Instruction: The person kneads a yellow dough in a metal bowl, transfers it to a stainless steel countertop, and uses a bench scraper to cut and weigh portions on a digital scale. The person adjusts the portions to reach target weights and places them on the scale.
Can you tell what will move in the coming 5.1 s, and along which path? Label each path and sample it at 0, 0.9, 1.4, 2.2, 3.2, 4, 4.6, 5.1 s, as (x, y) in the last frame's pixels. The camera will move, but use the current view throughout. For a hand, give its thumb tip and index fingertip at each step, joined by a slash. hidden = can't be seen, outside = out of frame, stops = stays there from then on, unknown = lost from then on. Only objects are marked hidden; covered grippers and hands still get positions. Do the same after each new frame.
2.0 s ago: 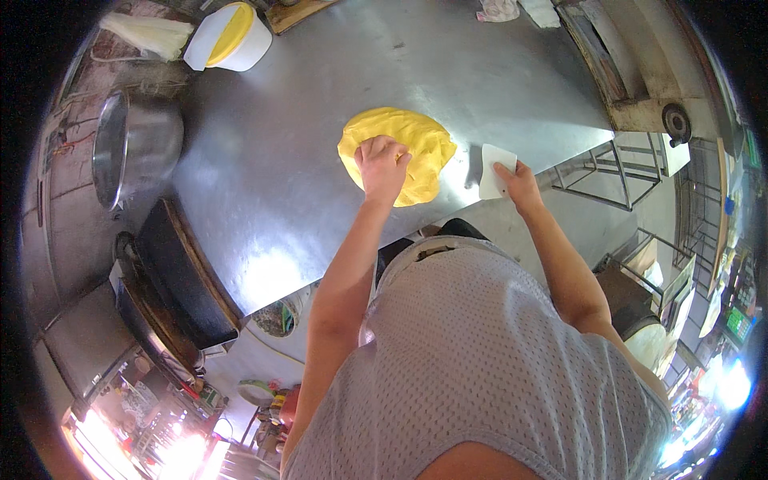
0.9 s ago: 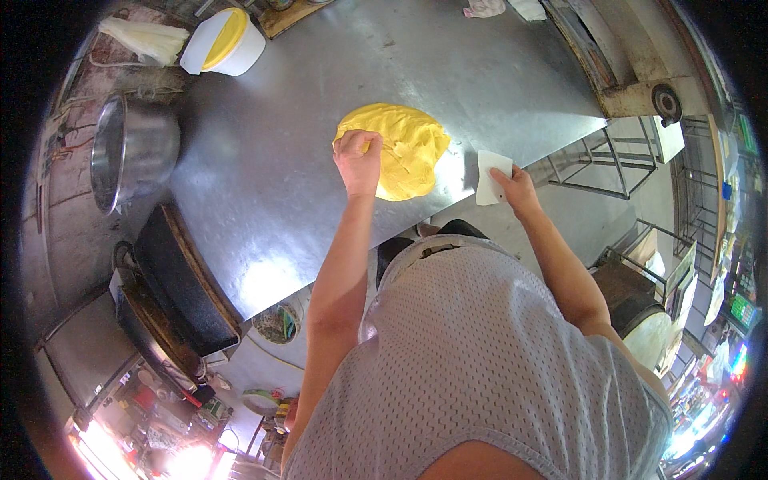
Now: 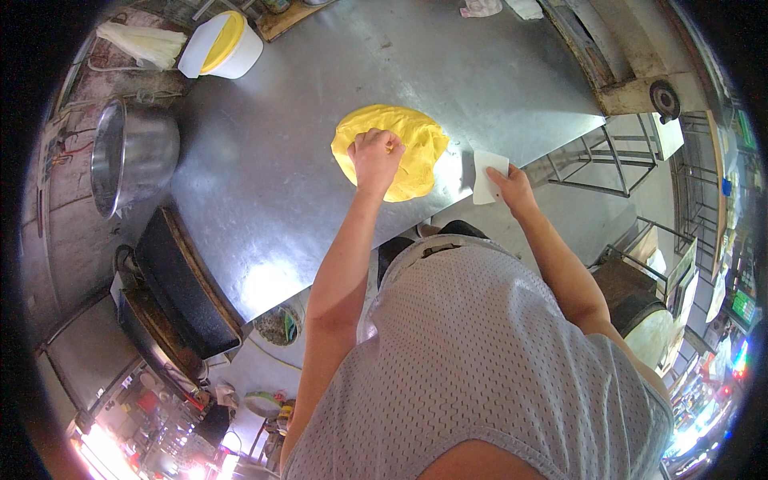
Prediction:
small white plastic scraper: (490, 178) (492, 178) (491, 178) (492, 175) (497, 159) (499, 161) (496, 176) (492, 192)
left hand: (401, 148)/(396, 146) (399, 150)/(395, 147) (392, 147)/(385, 137) (399, 149)/(396, 145) (324, 230)/(330, 232) (256, 375)/(253, 377) (252, 365)/(260, 368) (364, 197)/(359, 193)
right hand: (489, 168)/(489, 168) (489, 170)/(490, 168) (490, 169)/(491, 168) (489, 168)/(492, 167) (496, 153)/(506, 153) (495, 152)/(499, 149) (498, 173)/(502, 165) (491, 187)/(494, 183)

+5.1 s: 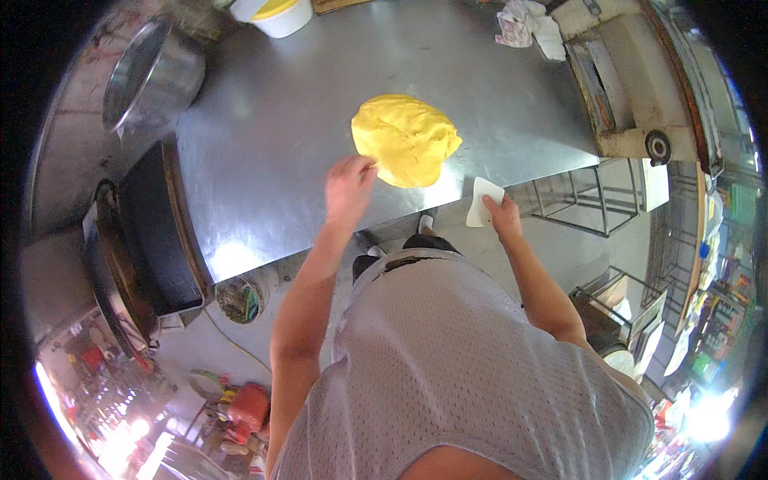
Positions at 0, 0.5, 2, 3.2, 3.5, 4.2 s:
small white plastic scraper: (485, 202) (523, 197) (523, 176) (428, 129) (364, 83) outside
left hand: (371, 173)/(368, 168) (411, 147)/(410, 140) (423, 178)/(413, 149) (411, 150)/(414, 154) (330, 164)/(338, 160) (296, 231)/(304, 228)
right hand: (485, 196)/(487, 194) (521, 195)/(521, 196) (519, 174)/(517, 175) (435, 140)/(430, 147) (377, 93)/(377, 100) (310, 77)/(312, 84)

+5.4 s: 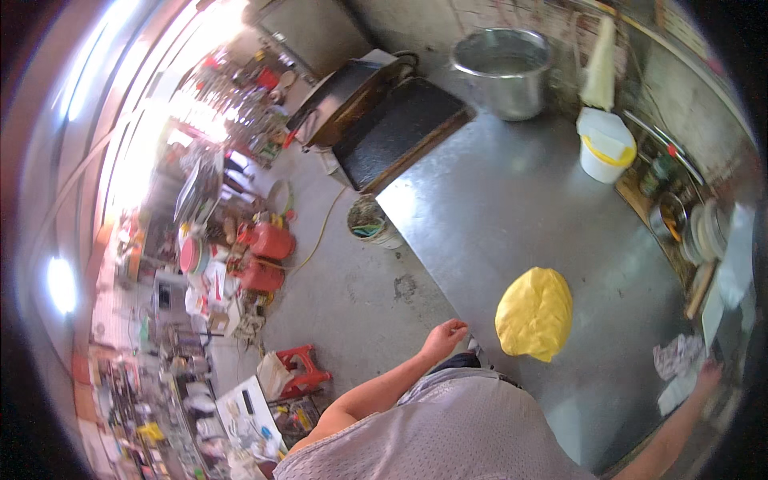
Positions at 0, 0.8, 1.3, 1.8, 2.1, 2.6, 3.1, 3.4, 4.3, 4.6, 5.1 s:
silver digital scale: hidden (666, 368) (608, 365) (610, 356) stops
left hand: (465, 333)/(465, 330) (265, 220)/(238, 202) (252, 175)/(248, 145) (429, 302)/(440, 283) (456, 302)/(467, 283) (498, 302)/(493, 283) (525, 288)/(525, 275) (517, 285)/(517, 273) (541, 316)/(552, 290) (540, 315)/(548, 291) (597, 315)/(602, 300)
right hand: (724, 369)/(722, 362) (652, 410)/(642, 404) (611, 394)/(606, 388) (595, 387)/(590, 384) (588, 382)/(582, 380) (559, 358)/(568, 353) (514, 319)/(543, 318) (524, 323)/(543, 314) (577, 337)/(584, 327) (704, 352)/(697, 349) (711, 340)/(706, 343)

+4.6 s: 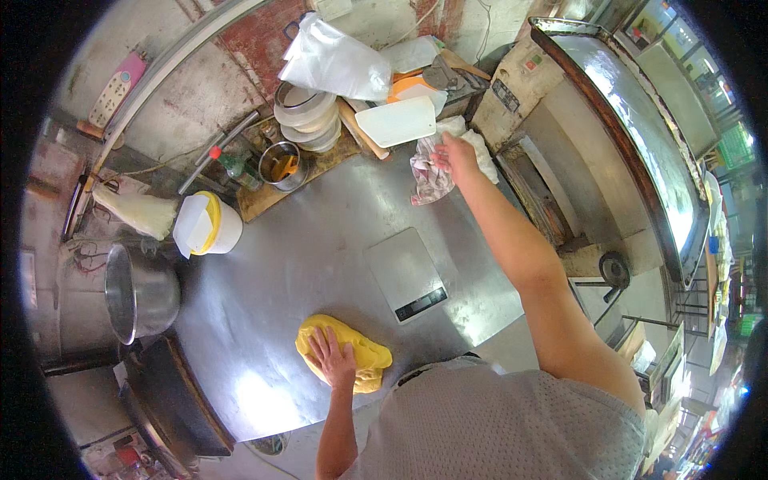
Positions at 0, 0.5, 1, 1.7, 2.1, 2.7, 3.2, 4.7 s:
large white plastic scraper: (396, 121) (399, 125) (396, 232) (363, 254) (361, 268) (355, 280) (350, 264) (358, 281)
orange plastic scraper: (410, 89) (410, 89) (410, 89) (410, 95) (404, 106) (397, 103) (412, 94) (403, 101)
bunch of clear plastic bags: (335, 61) (335, 61) (335, 61) (335, 61) (345, 49) stops
left hand: (346, 343)/(326, 329) (350, 293)/(340, 280) (361, 251)/(374, 241) (344, 279)/(344, 270) (340, 294)/(342, 284) (340, 304)/(341, 295) (339, 290)/(337, 282) (342, 305)/(335, 295)
right hand: (441, 134)/(436, 143) (429, 125)/(431, 132) (425, 221)/(424, 237) (403, 110)/(401, 117) (366, 82)/(360, 73) (399, 108)/(396, 91) (409, 109)/(407, 84) (399, 116)/(409, 103)

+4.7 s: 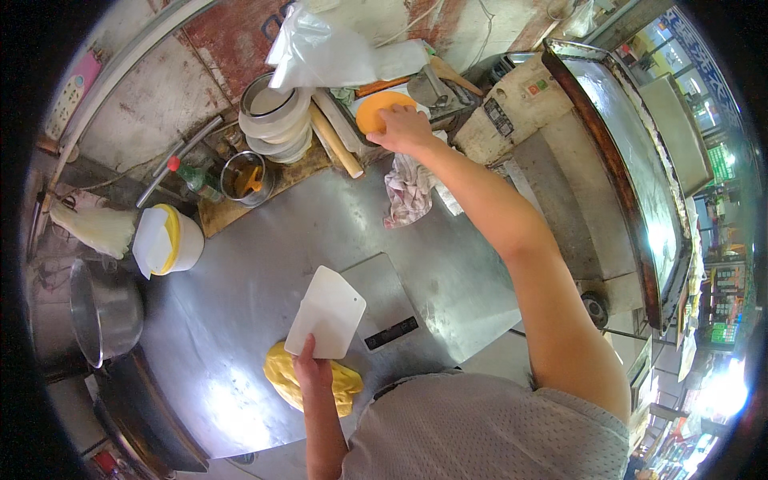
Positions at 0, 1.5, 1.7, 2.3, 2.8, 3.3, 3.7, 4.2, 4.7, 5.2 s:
large white plastic scraper: (326, 313) (328, 314) (328, 314) (326, 317) (325, 323) (324, 317) (324, 317) (323, 318) (323, 313) (312, 325)
bunch of clear plastic bags: (319, 50) (319, 50) (319, 50) (319, 50) (318, 50) (315, 49) (343, 28) (339, 39) (339, 39) (351, 30)
right hand: (377, 129)/(390, 115) (437, 92)/(447, 86) (410, 104)/(422, 87) (391, 122)/(396, 87) (352, 97)/(340, 78) (342, 98)/(325, 98) (359, 50)/(349, 37) (382, 91)/(373, 83) (377, 88)/(370, 87) (397, 63)/(388, 50)

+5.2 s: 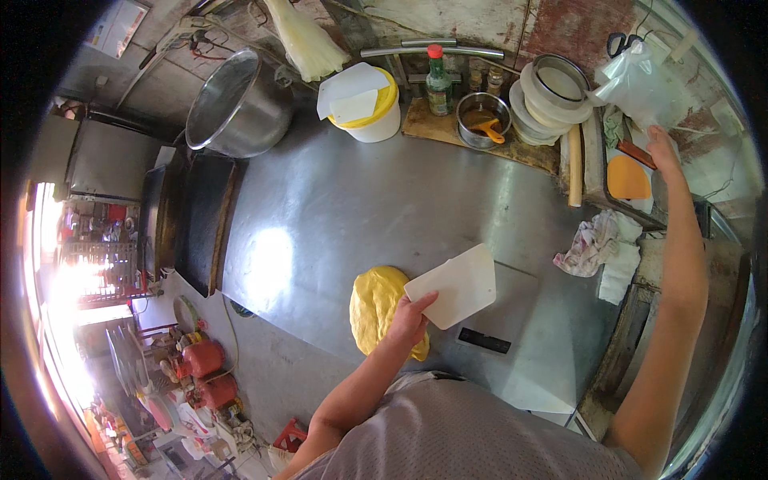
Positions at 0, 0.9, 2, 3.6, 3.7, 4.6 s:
large white plastic scraper: (454, 287) (459, 282) (620, 190) (621, 183) stops
bunch of clear plastic bags: (640, 86) (630, 94) (635, 110) hidden hidden hidden
small white plastic scraper: hidden hidden (592, 308) (393, 266) (392, 266) (429, 267)
left hand: (432, 293)/(433, 282) (425, 286)/(427, 275) (594, 173)/(598, 179) (393, 307)/(390, 278) (395, 307)/(392, 279) (399, 327)/(400, 304)
right hand: (648, 142)/(647, 124) (654, 136)/(649, 124) (608, 307)/(602, 295) (391, 282)/(394, 280) (393, 283)/(396, 281) (420, 268)/(428, 268)

